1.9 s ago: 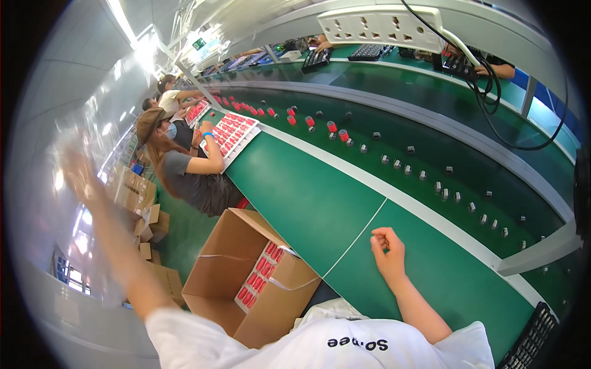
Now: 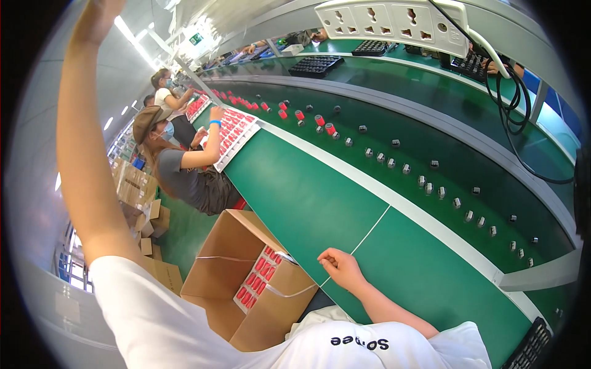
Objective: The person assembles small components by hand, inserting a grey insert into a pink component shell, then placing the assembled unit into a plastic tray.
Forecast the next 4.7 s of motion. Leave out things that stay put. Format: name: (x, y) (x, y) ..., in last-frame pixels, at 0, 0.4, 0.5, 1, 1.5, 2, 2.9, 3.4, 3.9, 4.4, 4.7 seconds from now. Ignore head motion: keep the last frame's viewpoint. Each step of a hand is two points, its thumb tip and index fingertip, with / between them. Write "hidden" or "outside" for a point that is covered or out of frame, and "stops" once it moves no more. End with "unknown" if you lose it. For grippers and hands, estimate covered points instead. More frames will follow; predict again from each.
white tray of pink shells: (257, 279) (257, 279) (257, 279) (257, 279) (257, 279) (257, 279) (256, 290) (261, 282) (264, 290) (262, 282) (255, 286)
right hand: (322, 260)/(321, 258) (323, 260)/(322, 258) (324, 259)/(322, 257) (328, 264)/(326, 261) (327, 268)/(326, 265) (307, 270)/(304, 269) (269, 264)/(274, 262) (267, 255)/(278, 254) (272, 258)/(280, 254) (266, 252)/(272, 245) (256, 249)/(257, 243)

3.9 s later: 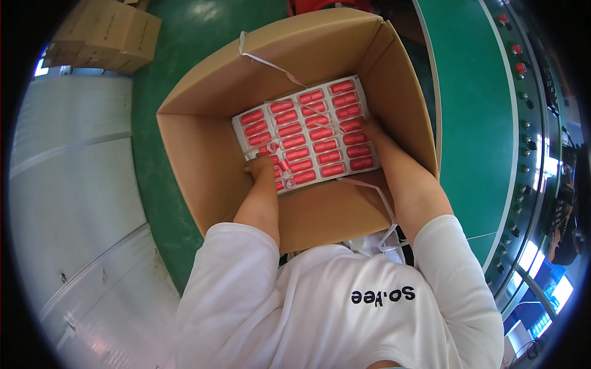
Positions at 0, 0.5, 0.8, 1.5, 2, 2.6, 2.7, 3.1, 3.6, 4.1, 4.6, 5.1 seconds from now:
white tray of pink shells: (306, 136) (313, 127) (304, 130) (313, 133) (320, 135) (471, 249) (466, 258) (467, 263) (462, 261) stops
pink component shell: hidden hidden hidden (508, 357) (508, 357) (508, 357) (508, 357) (508, 357) (508, 357) (526, 321) outside outside
grey insert: hidden hidden hidden hidden hidden hidden hidden hidden hidden (537, 310) outside outside
left hand: (258, 153)/(247, 163) (262, 154)/(257, 155) (257, 157)/(257, 153) (244, 173)/(245, 163) (218, 178)/(220, 163) (502, 223)/(501, 217) (504, 232)/(502, 228) (506, 244)/(502, 237) (518, 277)/(522, 273) (509, 270)/(516, 267) (503, 324)/(506, 318) (491, 332)/(484, 338)
right hand: (356, 113)/(364, 111) (364, 108)/(371, 100) (368, 105)/(370, 93) (409, 98)/(407, 95) (458, 110)/(455, 100) (469, 325)/(472, 322) (465, 328)/(466, 325) (463, 322)/(462, 321) (529, 263)/(532, 264) (530, 285)/(532, 282) (493, 342)/(499, 342) (478, 341)/(484, 344)

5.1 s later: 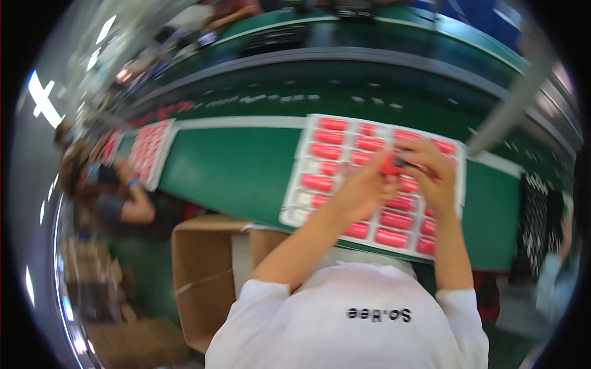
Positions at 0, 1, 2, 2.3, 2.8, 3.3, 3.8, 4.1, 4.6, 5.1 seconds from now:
pink component shell: (390, 166) (388, 182) (387, 159) (404, 88) (384, 86) (366, 86) stops
pink component shell: (368, 130) (368, 130) (368, 130) (384, 126) (374, 126) (378, 122) (384, 126) (380, 138) (383, 139) (377, 141)
grey insert: (402, 162) (395, 156) (384, 115) (400, 64) (390, 59) stops
grey insert: hidden hidden (380, 90) (380, 90) (366, 85) (397, 90) (402, 113) (388, 127) (394, 139) (384, 145)
left hand: (383, 150)/(400, 159) (380, 170)/(394, 186) (372, 140)/(387, 145) (384, 111)/(382, 103) (377, 112)/(374, 103) (377, 92)/(386, 90) (378, 92)/(385, 93) (375, 99)/(387, 103) (384, 106)/(384, 108) (384, 114)/(376, 111)
right hand: (410, 169)/(407, 156) (397, 183)/(393, 177) (390, 152)/(389, 143) (406, 88)/(408, 79) (367, 90)/(364, 84) (402, 82)/(398, 75) (409, 96)/(410, 89) (403, 108)/(399, 95) (396, 115)/(399, 100) (387, 119)/(394, 108)

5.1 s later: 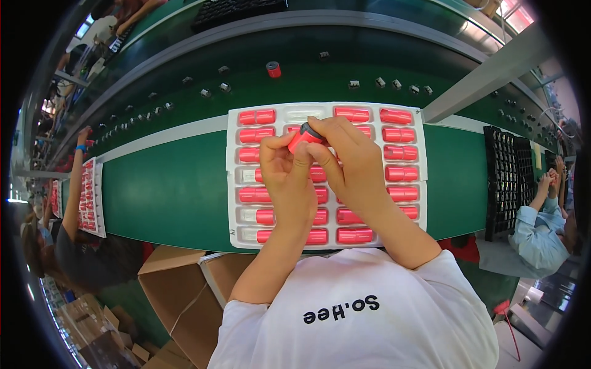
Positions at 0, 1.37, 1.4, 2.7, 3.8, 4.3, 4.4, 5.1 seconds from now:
pink component shell: (301, 143) (251, 87) stops
pink component shell: hidden (359, 100) (363, 101) (337, 144) (301, 161) (274, 69) (279, 75) (255, 77)
pink component shell: (266, 116) (266, 116) (266, 116) (266, 116) (266, 116) (273, 120) (277, 121) (244, 118)
grey insert: (311, 132) (248, 82) stops
grey insert: hidden (436, 80) (449, 91) (367, 121) (294, 141) (277, 61) (277, 69) (252, 71)
grey insert: hidden hidden hidden (277, 90) (277, 90) (277, 90) (277, 90) (231, 90)
left hand: (305, 143)/(291, 135) (363, 105)/(360, 92) (368, 106)/(366, 92) (337, 149)/(339, 131) (285, 146)/(304, 150) (271, 124)/(269, 109) (273, 127)/(273, 114) (222, 111)/(245, 102)
right hand: (310, 148)/(318, 127) (425, 81)/(421, 76) (440, 91)/(436, 85) (371, 130)/(376, 114) (314, 151)/(309, 142) (279, 69)/(277, 59) (277, 75)/(276, 66) (245, 89)/(247, 84)

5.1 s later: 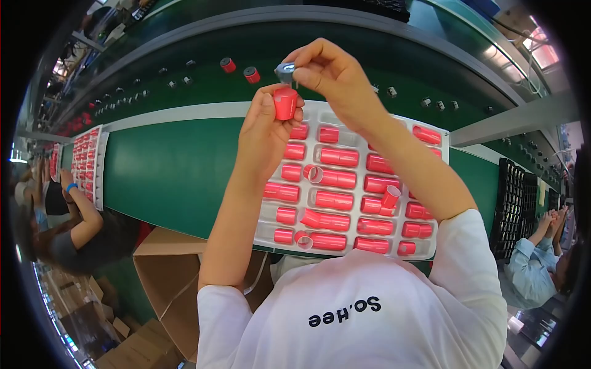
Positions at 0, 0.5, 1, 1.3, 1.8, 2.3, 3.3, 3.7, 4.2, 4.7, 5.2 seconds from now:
pink component shell: (305, 64) (283, 61) stops
pink component shell: (285, 103) (292, 113) (300, 106) (321, 56) hidden hidden (278, 56) stops
pink component shell: hidden hidden hidden hidden (282, 102) (284, 85) (309, 60) (293, 58) (255, 57) stops
pink component shell: (300, 132) (300, 132) (300, 132) (300, 132) (300, 132) (300, 132) (299, 127) (298, 135) (292, 86) (273, 100) (275, 88)
grey insert: (305, 57) (282, 54) stops
grey insert: (285, 72) (292, 96) (302, 91) (322, 48) hidden hidden (277, 51) stops
grey insert: hidden hidden hidden (309, 78) (289, 70) (300, 62) (306, 52) (288, 52) stops
grey insert: hidden hidden hidden (330, 80) (330, 80) (330, 80) (330, 80) (277, 78) (291, 67) (273, 86) (311, 42)
left hand: (268, 92)/(293, 87) (269, 96)/(282, 93) (284, 87)/(297, 86) (296, 112)/(292, 101) (280, 108)/(282, 93) (262, 77)/(281, 75) (301, 132)/(296, 117) (294, 138)/(295, 121) (272, 77)/(295, 75) (259, 91)/(271, 91) (285, 139)/(285, 126)
right hand: (299, 75)/(301, 70) (303, 98)/(297, 92) (308, 97)/(308, 90) (317, 55)/(323, 46) (287, 76)/(288, 70) (303, 77)/(308, 66) (306, 62)/(310, 52) (280, 86)/(282, 77) (299, 73)/(300, 70) (280, 94)/(284, 93) (298, 61)/(301, 54)

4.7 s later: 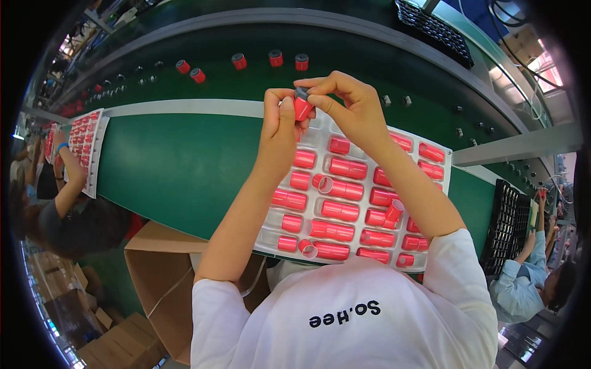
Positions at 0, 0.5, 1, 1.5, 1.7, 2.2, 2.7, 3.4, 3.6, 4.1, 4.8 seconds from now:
pink component shell: (302, 108) (290, 94) (277, 79) (261, 63) stops
pink component shell: hidden (297, 139) (302, 123) (305, 138) (312, 120) (294, 103) (318, 118) (286, 100) (303, 55) (290, 58) (290, 58)
pink component shell: (305, 159) (305, 159) (305, 159) (305, 159) (305, 159) (305, 159) (305, 159) (305, 159) (305, 159) (294, 138) (287, 116)
grey insert: (303, 93) (334, 49) (306, 48) (267, 51) stops
grey insert: (369, 99) (369, 99) (298, 74) (313, 108) (316, 101) (312, 85) (328, 102) (297, 85) (305, 48) (290, 51) (290, 51)
grey insert: hidden (287, 80) (287, 80) (287, 80) (287, 80) (287, 80) (287, 80) (287, 80) (287, 80) (250, 71) (290, 106)
left hand: (284, 96)/(295, 97) (300, 147)/(301, 134) (301, 122)/(304, 108) (287, 107)/(298, 98) (288, 99)/(302, 92) (275, 98)/(280, 93) (303, 110)/(287, 100) (302, 99)/(279, 85) (304, 160)/(306, 136) (295, 142)/(297, 133) (262, 104)/(285, 101)
right hand: (308, 102)/(311, 101) (317, 66)/(321, 60) (296, 73)/(293, 68) (305, 106)/(305, 90) (312, 104)/(305, 90) (306, 98)/(305, 78) (315, 104)/(315, 85) (301, 83)/(300, 70) (300, 54)/(304, 45) (249, 79)/(250, 73) (296, 107)/(297, 99)

